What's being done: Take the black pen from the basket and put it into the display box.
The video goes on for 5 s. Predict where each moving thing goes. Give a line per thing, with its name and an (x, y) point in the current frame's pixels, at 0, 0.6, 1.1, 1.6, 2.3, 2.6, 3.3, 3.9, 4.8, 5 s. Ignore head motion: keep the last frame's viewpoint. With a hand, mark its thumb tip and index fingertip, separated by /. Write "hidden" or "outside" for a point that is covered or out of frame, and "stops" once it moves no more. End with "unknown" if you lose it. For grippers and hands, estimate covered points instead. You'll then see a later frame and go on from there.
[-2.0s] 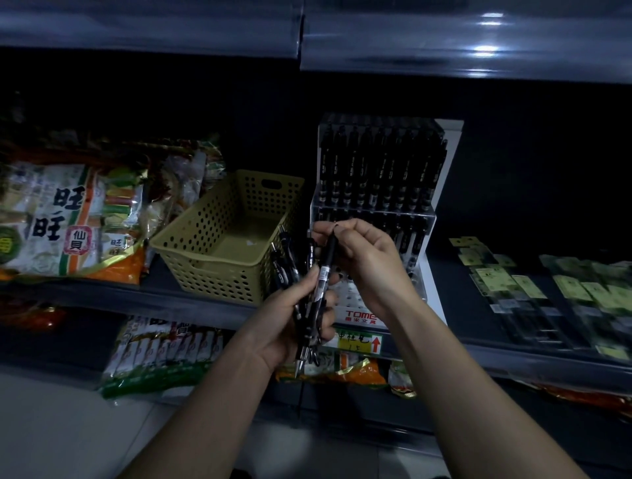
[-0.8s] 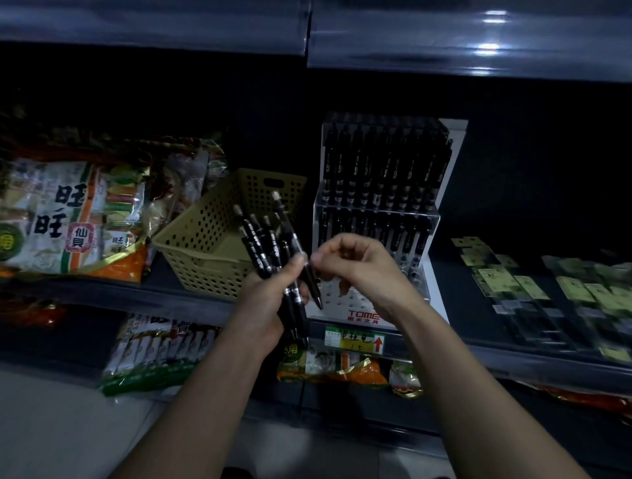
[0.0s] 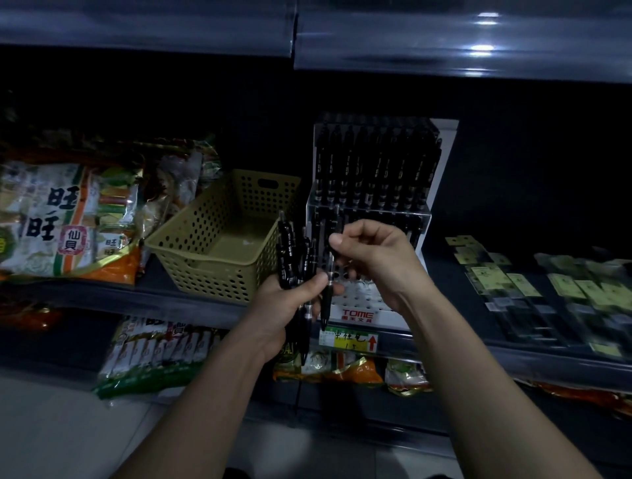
bunch of black pens: (295, 281) (298, 282) (282, 294) (280, 294) (276, 292) (276, 293) (280, 288) (285, 285) (289, 291) (289, 291)
black pen: (331, 269) (332, 265) (342, 236) (339, 231) (336, 228) (329, 242) (324, 253) hidden hidden hidden
black pen: hidden hidden hidden hidden hidden hidden hidden (312, 272) (349, 228) (349, 228)
left hand: (330, 277)/(333, 274) (330, 279)/(331, 278) (309, 276)/(306, 281) (306, 276)/(303, 281) (302, 275)/(299, 281) (303, 275)/(301, 280) (311, 281)/(316, 274) (314, 267)/(319, 278) (309, 283)/(306, 283) (309, 282)/(306, 284)
right hand: (329, 241)/(338, 241) (335, 244)/(340, 238) (342, 224)/(351, 215) (337, 220)/(344, 210) (336, 212)/(344, 201) (331, 226)/(340, 213) (322, 243)/(333, 248) (313, 239)/(323, 247) (354, 214)/(359, 224) (353, 215)/(358, 224)

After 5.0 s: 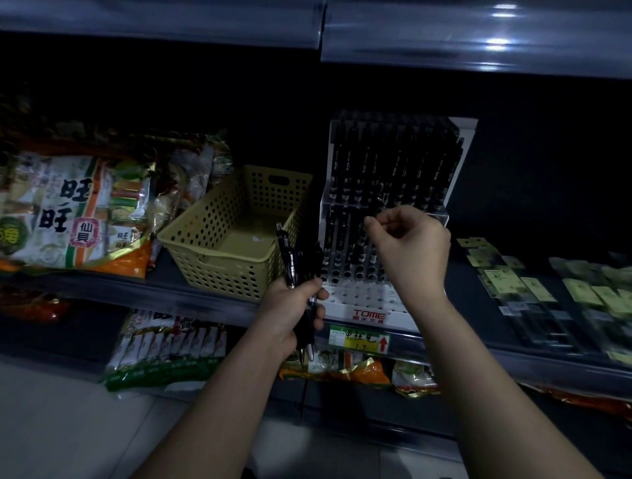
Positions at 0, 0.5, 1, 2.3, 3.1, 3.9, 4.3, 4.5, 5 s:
bunch of black pens: (301, 289) (298, 288) (301, 288) (308, 293) (304, 291) (312, 286) (314, 284) stops
black pen: (365, 227) (355, 244) (349, 250) hidden hidden hidden hidden hidden hidden
black pen: hidden hidden hidden (379, 228) (365, 247) (362, 254) hidden hidden hidden
black pen: hidden hidden hidden hidden hidden (323, 284) (333, 271) (335, 272) (380, 230)
left hand: (322, 281)/(318, 283) (320, 279)/(320, 281) (323, 275)/(323, 278) (323, 270)/(330, 275) (318, 276)/(325, 272) (328, 275)/(330, 270) (333, 266)/(342, 268) stops
right hand: (370, 213)/(375, 223) (356, 228)/(362, 238) (349, 241)/(356, 251) (374, 208)/(389, 222) (356, 232)/(375, 244) (363, 230)/(376, 249) (334, 240)/(338, 247) (330, 243)/(349, 242) (386, 207)/(397, 213)

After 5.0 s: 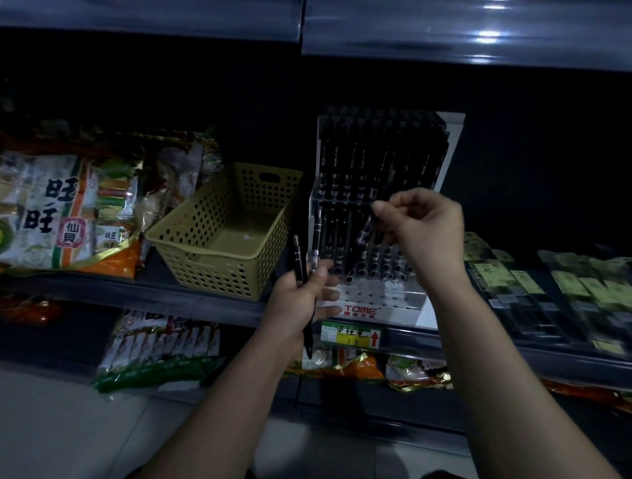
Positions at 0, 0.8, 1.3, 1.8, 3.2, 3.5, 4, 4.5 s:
black pen: (368, 225) (370, 240) (366, 250) hidden hidden hidden hidden hidden
black pen: (316, 252) (312, 252) (320, 253) (335, 251) (390, 232) (381, 246) (378, 252) hidden
black pen: (303, 291) (299, 292) (302, 290) (314, 286) (319, 296) (314, 294) (328, 278) (338, 280)
left hand: (323, 266)/(335, 263) (318, 262)/(325, 271) (323, 262)/(339, 262) (334, 267)/(339, 270) (326, 252)/(334, 275) (316, 262)/(326, 275) (331, 265)/(339, 259) (335, 255)/(357, 261)
right hand: (374, 202)/(385, 207) (367, 223)/(378, 229) (355, 233)/(380, 234) (328, 232)/(343, 244) (388, 209)/(399, 219) (378, 227)/(389, 235) (370, 218)/(391, 235) (335, 248)/(343, 250)

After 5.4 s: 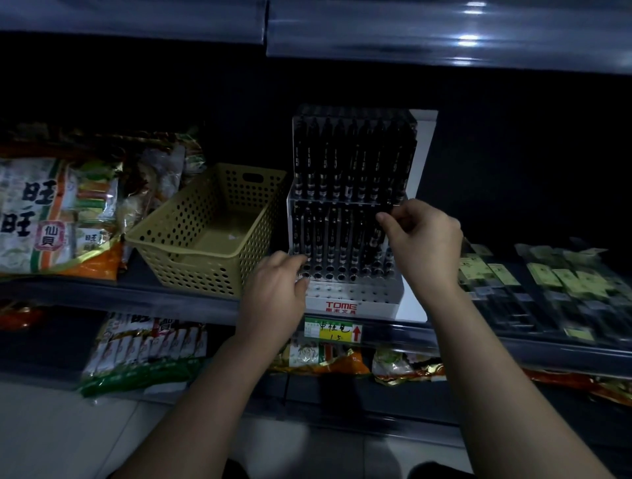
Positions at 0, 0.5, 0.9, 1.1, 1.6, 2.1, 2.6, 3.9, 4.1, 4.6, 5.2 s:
olive perforated plastic basket: (210, 230) (210, 229) (207, 223) (202, 213) (181, 208) (186, 207) (193, 205) (222, 222) (212, 237) (205, 230) (205, 230)
black pen: (379, 235) (373, 248) (364, 250) hidden hidden hidden hidden hidden hidden hidden hidden
bunch of black pens: hidden hidden hidden hidden (221, 252) (235, 241) (225, 233) (172, 195) (168, 180) (242, 270) (304, 310)
left hand: (306, 273)/(302, 252) (263, 262)/(253, 235) (242, 260)/(240, 242) (231, 263)/(236, 258) (189, 280)/(214, 269) (243, 253)/(239, 251) (238, 243)/(241, 242) (196, 197)/(202, 197) (198, 173)/(203, 167) (271, 257)/(277, 253) (339, 315)/(336, 307)
right hand: (382, 210)/(390, 217) (371, 231)/(379, 236) (347, 211)/(366, 237) (270, 234)/(285, 261) (231, 243)/(237, 231) (234, 246)/(241, 238) (240, 243)/(241, 238) (244, 224)/(243, 224) (240, 232)/(241, 230) (283, 190)/(262, 221) (297, 249)/(299, 232)

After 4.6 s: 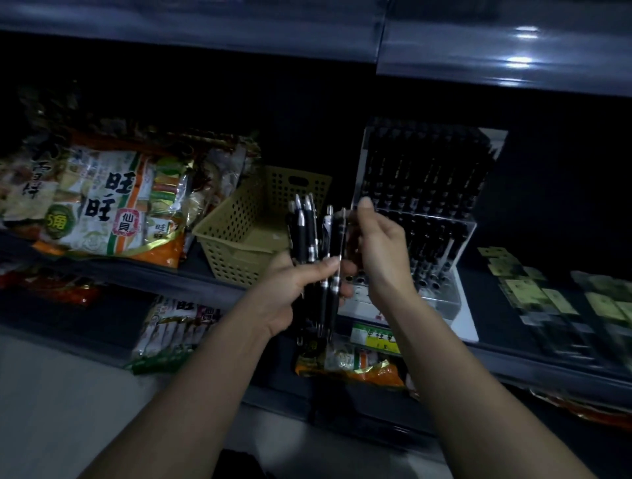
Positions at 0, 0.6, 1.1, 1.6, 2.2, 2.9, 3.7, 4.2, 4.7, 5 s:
bunch of black pens: (318, 272) (376, 316) (378, 327) (386, 348) (357, 327) (343, 291) (383, 331) (385, 344) (375, 340) (354, 309)
black pen: hidden hidden hidden (384, 328) (371, 272) (337, 253) hidden hidden hidden hidden
black pen: hidden hidden hidden hidden hidden hidden hidden (382, 313) (392, 273) (381, 228)
left hand: (341, 262)/(347, 258) (405, 325)/(401, 317) (412, 330)/(402, 320) (404, 282)/(415, 320) (359, 274)/(373, 286) (339, 244)/(362, 250) (413, 314)/(415, 315) (413, 356)/(418, 341) (406, 350)/(410, 337) (383, 284)/(377, 281)
right hand: (359, 198)/(335, 227) (369, 256)/(370, 240) (366, 274)/(380, 266) (377, 281)/(381, 275) (402, 242)/(410, 242) (376, 264)/(386, 255) (382, 254)/(379, 257) (386, 273)/(383, 274) (416, 216)/(419, 234) (428, 212)/(440, 225)

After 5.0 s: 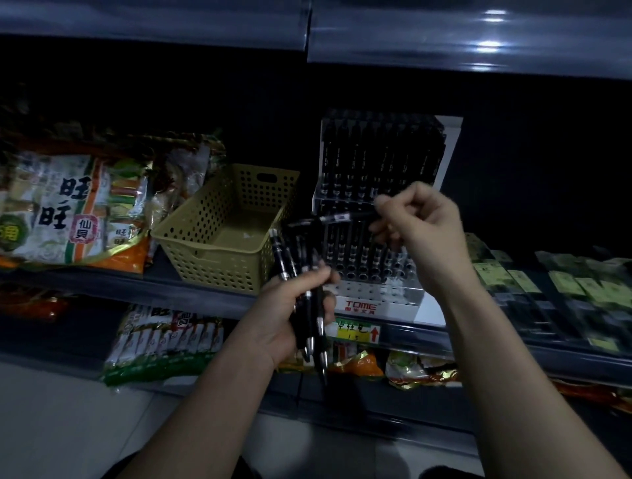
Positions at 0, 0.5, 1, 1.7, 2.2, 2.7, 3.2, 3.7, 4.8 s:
bunch of black pens: (306, 301) (308, 290) (327, 301) (337, 314) (338, 314) (337, 313) (342, 300) (350, 315) (349, 324)
black pen: (334, 218) (333, 251) (359, 264) (431, 216) (415, 240) (405, 253) hidden hidden hidden
black pen: hidden hidden hidden hidden hidden hidden (369, 277) (387, 260) (414, 249)
left hand: (337, 275)/(333, 272) (344, 271)/(340, 268) (365, 288)/(356, 288) (365, 284)/(360, 296) (366, 287)/(362, 297) (366, 286)/(361, 297) (382, 286)/(379, 291) (381, 279)/(386, 296) (377, 293)/(375, 299)
right hand: (378, 200)/(390, 212) (344, 283)/(352, 280) (358, 245)/(361, 251) (424, 209)/(437, 217) (408, 228)/(420, 237) (398, 246)/(412, 253) (363, 259)/(374, 266) (398, 238)/(401, 242) (412, 235)/(425, 244)

